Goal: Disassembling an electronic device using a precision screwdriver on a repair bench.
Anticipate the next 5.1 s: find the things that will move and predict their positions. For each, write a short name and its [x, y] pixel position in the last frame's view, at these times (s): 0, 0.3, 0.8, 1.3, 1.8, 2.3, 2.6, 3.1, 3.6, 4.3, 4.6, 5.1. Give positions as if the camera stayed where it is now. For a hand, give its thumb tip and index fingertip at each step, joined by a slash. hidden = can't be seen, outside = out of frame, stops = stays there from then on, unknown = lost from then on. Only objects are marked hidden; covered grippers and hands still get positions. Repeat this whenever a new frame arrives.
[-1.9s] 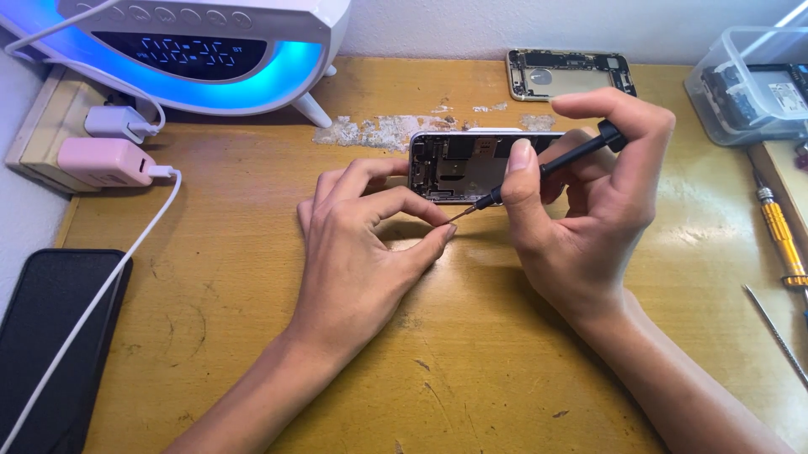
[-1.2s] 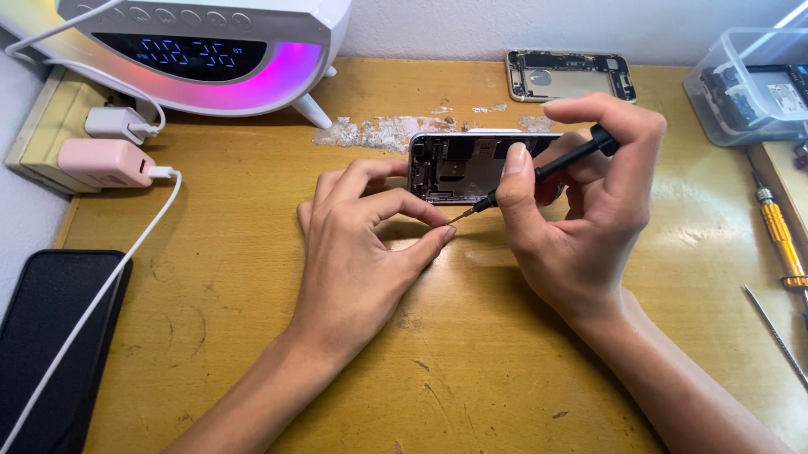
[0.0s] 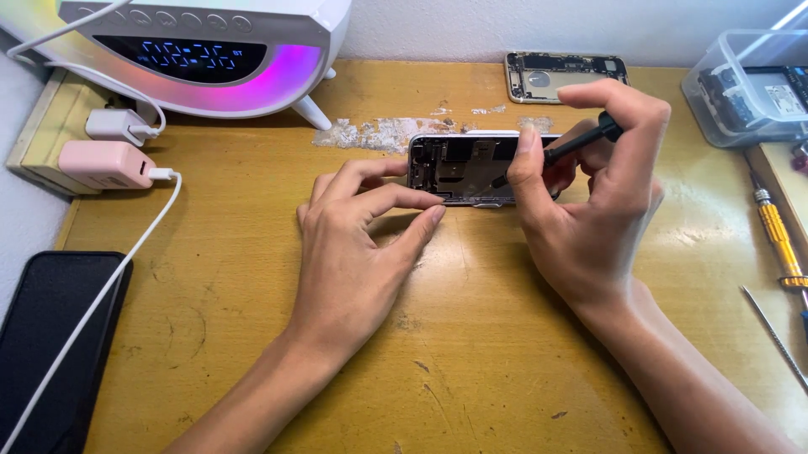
black precision screwdriver: [555, 151] [555, 152] [556, 153] [553, 154] [552, 155] [549, 155] [548, 151] [547, 151] [516, 125] [494, 134] [491, 138] [492, 124]
left hand: [437, 213]/[441, 206] [438, 213]/[440, 204] [436, 215]/[440, 208] [436, 216]/[442, 208] [434, 216]/[441, 211] [437, 217]/[442, 208] [435, 212]/[442, 202] [426, 202]/[435, 193] [424, 192]/[431, 188] stops
right hand: [530, 128]/[573, 105] [527, 130]/[570, 104] [535, 130]/[573, 105] [526, 129]/[568, 106] [523, 130]/[568, 106] [520, 129]/[564, 106] [521, 128]/[560, 105] [523, 128]/[557, 104] [489, 122]/[499, 76] [471, 74]/[469, 61] [488, 71]/[466, 55] [464, 73]/[456, 48]

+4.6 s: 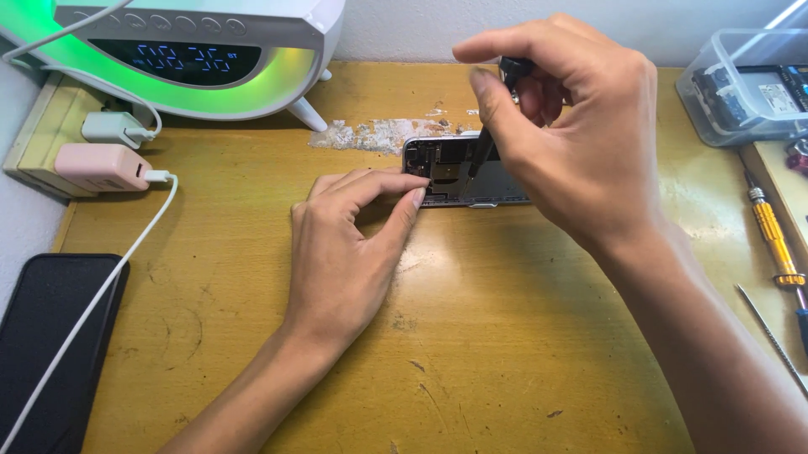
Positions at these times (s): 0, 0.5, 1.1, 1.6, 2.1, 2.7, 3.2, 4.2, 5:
black precision screwdriver: [486, 139] [487, 125] [499, 128] [527, 169] [527, 170] [523, 170] [524, 162] stops
left hand: [420, 194]/[428, 190] [421, 195]/[431, 190] [419, 197]/[428, 189] [432, 213]/[433, 204] [434, 214]/[432, 206] [432, 215]/[431, 208] [425, 225]/[425, 192] [410, 216]/[426, 187] [409, 218]/[428, 188]
right hand: [482, 72]/[460, 56] [458, 74]/[449, 49] [470, 136]/[485, 44] [495, 162]/[559, 112] [497, 163]/[555, 114] [492, 162]/[544, 117] [491, 154]/[541, 113] [484, 156]/[533, 114] [485, 153]/[534, 113]

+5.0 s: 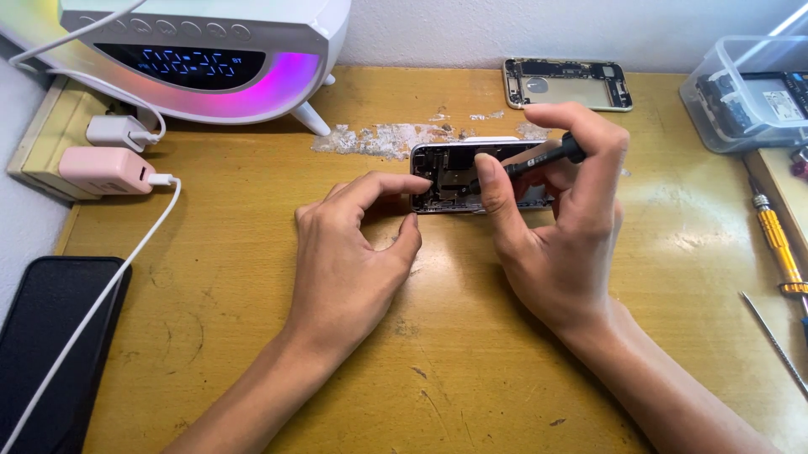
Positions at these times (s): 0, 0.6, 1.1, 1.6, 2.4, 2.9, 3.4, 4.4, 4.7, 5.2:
black precision screwdriver: [520, 168] [521, 166] [519, 166] [519, 167] [451, 151] [456, 151] [462, 132] [632, 101] [790, 147] [738, 125]
opened smartphone with exposed logic board: [480, 178] [480, 177] [479, 177] [478, 177] [465, 186] [469, 186] [473, 179] [426, 120] [478, 184] [496, 208]
white plastic phone stand: hidden hidden hidden hidden hidden hidden hidden [544, 145] [677, 142] [684, 139]
left hand: [411, 223]/[430, 193] [412, 223]/[427, 193] [410, 226]/[431, 186] [411, 227]/[429, 189] [408, 227]/[432, 187] [407, 228]/[432, 188] [405, 202]/[427, 185] [337, 158]/[343, 139] [386, 195]/[409, 183] [410, 224]/[431, 200]
right hand: [487, 159]/[536, 119] [489, 156]/[537, 118] [492, 155]/[537, 119] [493, 156]/[536, 118] [419, 90]/[414, 81] [467, 96]/[425, 62] [470, 65]/[443, 46] [560, 165]/[556, 118] [689, 147]/[698, 108] [679, 112]/[668, 48]

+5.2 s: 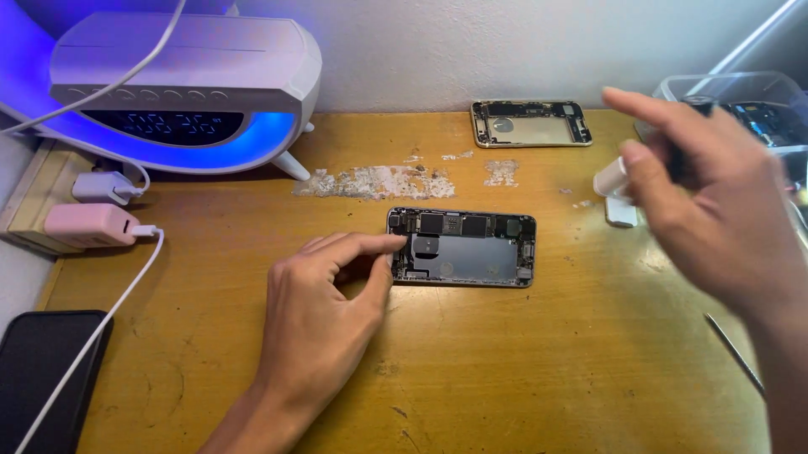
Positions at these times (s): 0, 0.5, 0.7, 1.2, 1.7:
black precision screwdriver: [678, 161] [582, 165] [577, 172] [474, 181] [411, 223]
opened smartphone with exposed logic board: [461, 248] [457, 243] [464, 242] [435, 234] [455, 229]
left hand: [386, 263]/[405, 239] [424, 282]/[405, 232] [421, 278]/[408, 245] [421, 272]/[382, 218] [402, 266]/[368, 217]
right hand: [626, 151]/[611, 94] [578, 151]/[604, 77] [552, 163]/[635, 81] [442, 173]/[501, 115] [387, 227]/[411, 177]

